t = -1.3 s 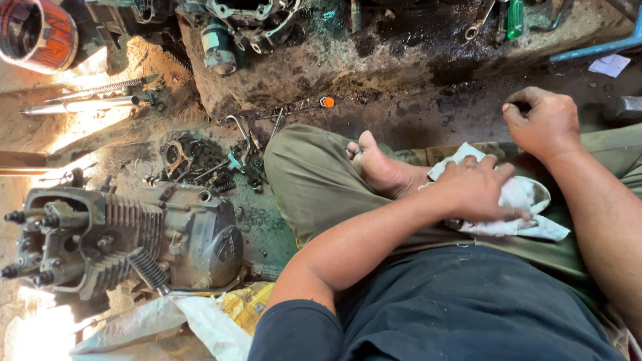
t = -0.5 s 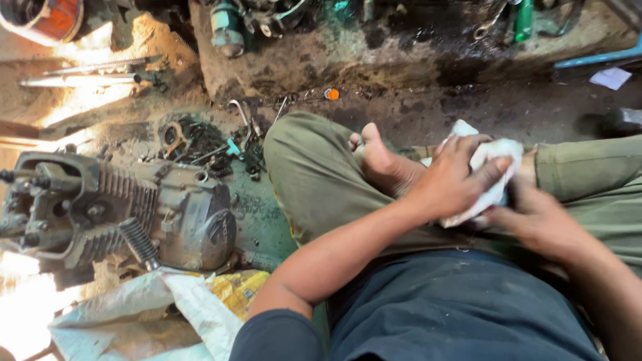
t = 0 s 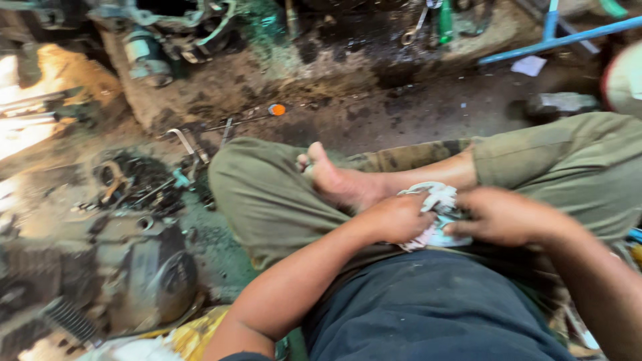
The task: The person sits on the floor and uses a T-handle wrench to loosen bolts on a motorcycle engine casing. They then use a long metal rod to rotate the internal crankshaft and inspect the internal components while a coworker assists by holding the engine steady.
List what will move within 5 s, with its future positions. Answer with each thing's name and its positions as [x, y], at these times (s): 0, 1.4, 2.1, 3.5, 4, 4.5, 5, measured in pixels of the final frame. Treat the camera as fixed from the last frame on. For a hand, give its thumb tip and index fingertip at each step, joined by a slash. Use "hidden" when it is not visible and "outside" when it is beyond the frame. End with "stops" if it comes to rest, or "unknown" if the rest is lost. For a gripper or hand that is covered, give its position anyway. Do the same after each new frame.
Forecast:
stained white rag: [433, 213] [410, 204] stops
long steel T-handle wrench: hidden hidden hidden [383, 103] [368, 106] [361, 106] [355, 103]
left hand: [436, 217]/[432, 199] [390, 131]/[383, 112] [391, 121]/[385, 120] [399, 127]/[399, 132] [383, 124]/[383, 132] [371, 124]/[370, 134] [365, 124]/[359, 131]
right hand: [451, 224]/[446, 208] [558, 26]/[560, 27] [546, 32]/[568, 18] [396, 202]/[398, 187] [383, 197]/[387, 185] [377, 201]/[373, 191] [367, 205]/[356, 176]

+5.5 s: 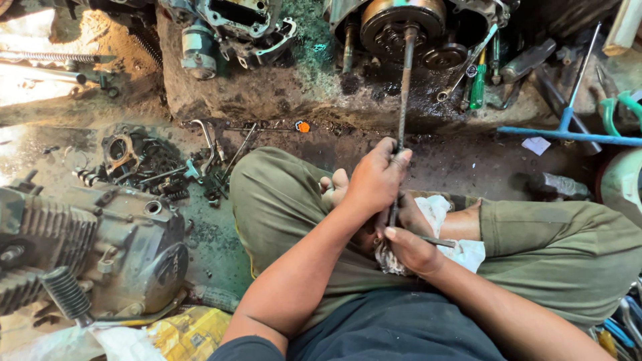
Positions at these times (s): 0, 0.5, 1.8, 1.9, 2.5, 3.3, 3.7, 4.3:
long steel T-handle wrench: [401, 130] [397, 129] [383, 127] [386, 121] [382, 123] [434, 121] [394, 120] [382, 125]
left hand: [409, 151]/[401, 161] [399, 146]/[401, 156] [364, 215]/[357, 215] [361, 215]/[358, 213] [361, 218]/[353, 212] [469, 220]/[461, 202] [400, 203]/[397, 196] [397, 250]/[381, 244]
right hand: [392, 230]/[384, 198] [371, 226]/[394, 186] [378, 234]/[368, 211] [373, 230]/[365, 213] [368, 228]/[367, 225] [462, 228]/[467, 215] [416, 184]/[408, 178] [371, 168]/[367, 172]

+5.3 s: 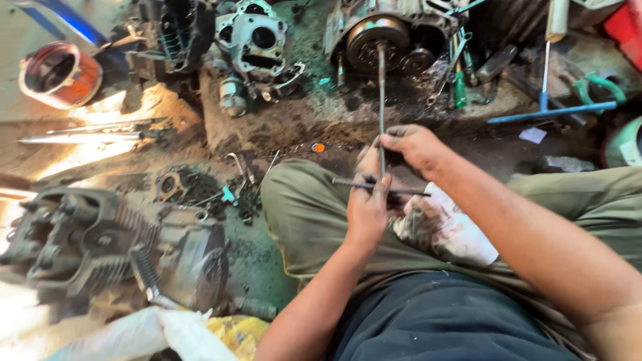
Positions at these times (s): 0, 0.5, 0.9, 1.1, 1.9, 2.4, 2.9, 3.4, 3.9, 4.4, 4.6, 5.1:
long steel T-handle wrench: [382, 116] [385, 125] [406, 120] [412, 125] [363, 140] [353, 133] [336, 136] [349, 129] [346, 130] [342, 134] [337, 131] [344, 137]
blue T-handle socket wrench: [545, 88] [545, 88] [545, 88] [545, 88] [545, 88] [545, 88] [545, 88] [545, 88] [545, 88] [545, 88] [545, 88] [516, 188]
left hand: [386, 177]/[381, 185] [386, 174]/[386, 182] [405, 182]/[403, 188] [403, 189]/[406, 191] [355, 196]/[356, 202] [351, 198]/[351, 203] [342, 204]/[342, 209] [350, 200]/[348, 202] [348, 201]/[347, 201] [340, 204]/[343, 207] stops
right hand: [381, 138]/[376, 145] [444, 154]/[445, 150] outside [616, 357]/[637, 335] [499, 270]/[513, 259] [437, 190]/[448, 170] [476, 153]/[489, 137] [488, 137]/[501, 125] [481, 137]/[492, 128] [346, 170]/[335, 173] [375, 168]/[373, 170] [506, 183]/[503, 183]

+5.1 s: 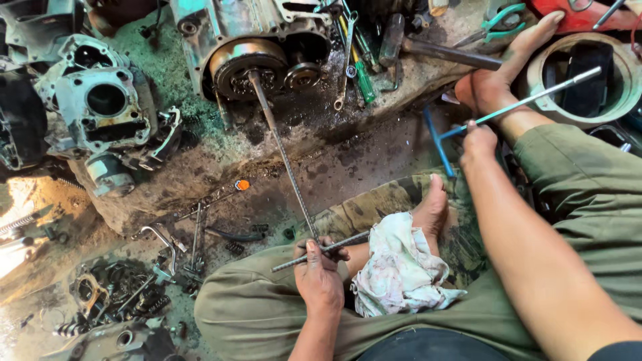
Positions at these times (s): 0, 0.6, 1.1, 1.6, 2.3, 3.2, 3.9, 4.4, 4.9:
long steel T-handle wrench: [284, 158] [274, 159] [270, 154] [272, 156] [249, 150] [259, 127] [297, 152] [298, 143] [306, 145]
blue T-handle socket wrench: [481, 120] outside [462, 3] stops
left hand: [308, 244]/[316, 241] [304, 240]/[314, 237] [303, 239]/[314, 236] [302, 238]/[313, 237] [283, 227]/[302, 229] [277, 202]/[291, 207] [339, 240]/[348, 255] [322, 170]/[320, 187] [324, 173]/[327, 188]
right hand: [472, 120]/[468, 120] outside [421, 97]/[424, 90] [405, 112]/[403, 99] [429, 64]/[442, 50] outside [341, 241]/[328, 207] [327, 260]/[318, 218] [333, 221]/[329, 226]

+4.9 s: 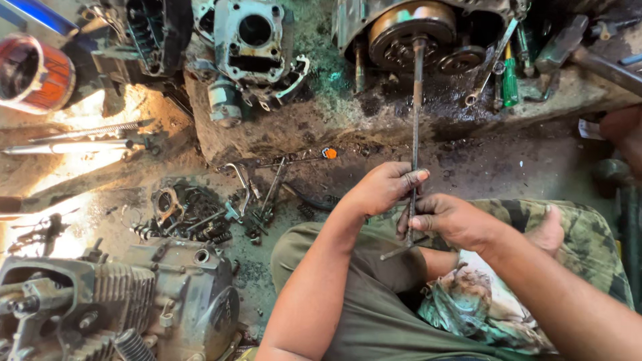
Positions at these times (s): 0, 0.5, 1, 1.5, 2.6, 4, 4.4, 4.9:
long steel T-handle wrench: [415, 142] [418, 144] [412, 145] [410, 146] [405, 144] [488, 250] [499, 254] [502, 256]
left hand: [424, 175]/[417, 191] [423, 170]/[417, 184] [412, 162]/[416, 175] [408, 160]/[415, 172] [405, 158]/[414, 164] [417, 44]/[393, 47] [409, 43]/[388, 45] [407, 41]/[383, 43]
right hand: [412, 224]/[403, 228] [419, 218]/[405, 223] [413, 213]/[400, 218] [410, 212]/[393, 214] [408, 203]/[395, 207] [491, 280]/[493, 287] [501, 285]/[498, 288] [502, 286]/[505, 293]

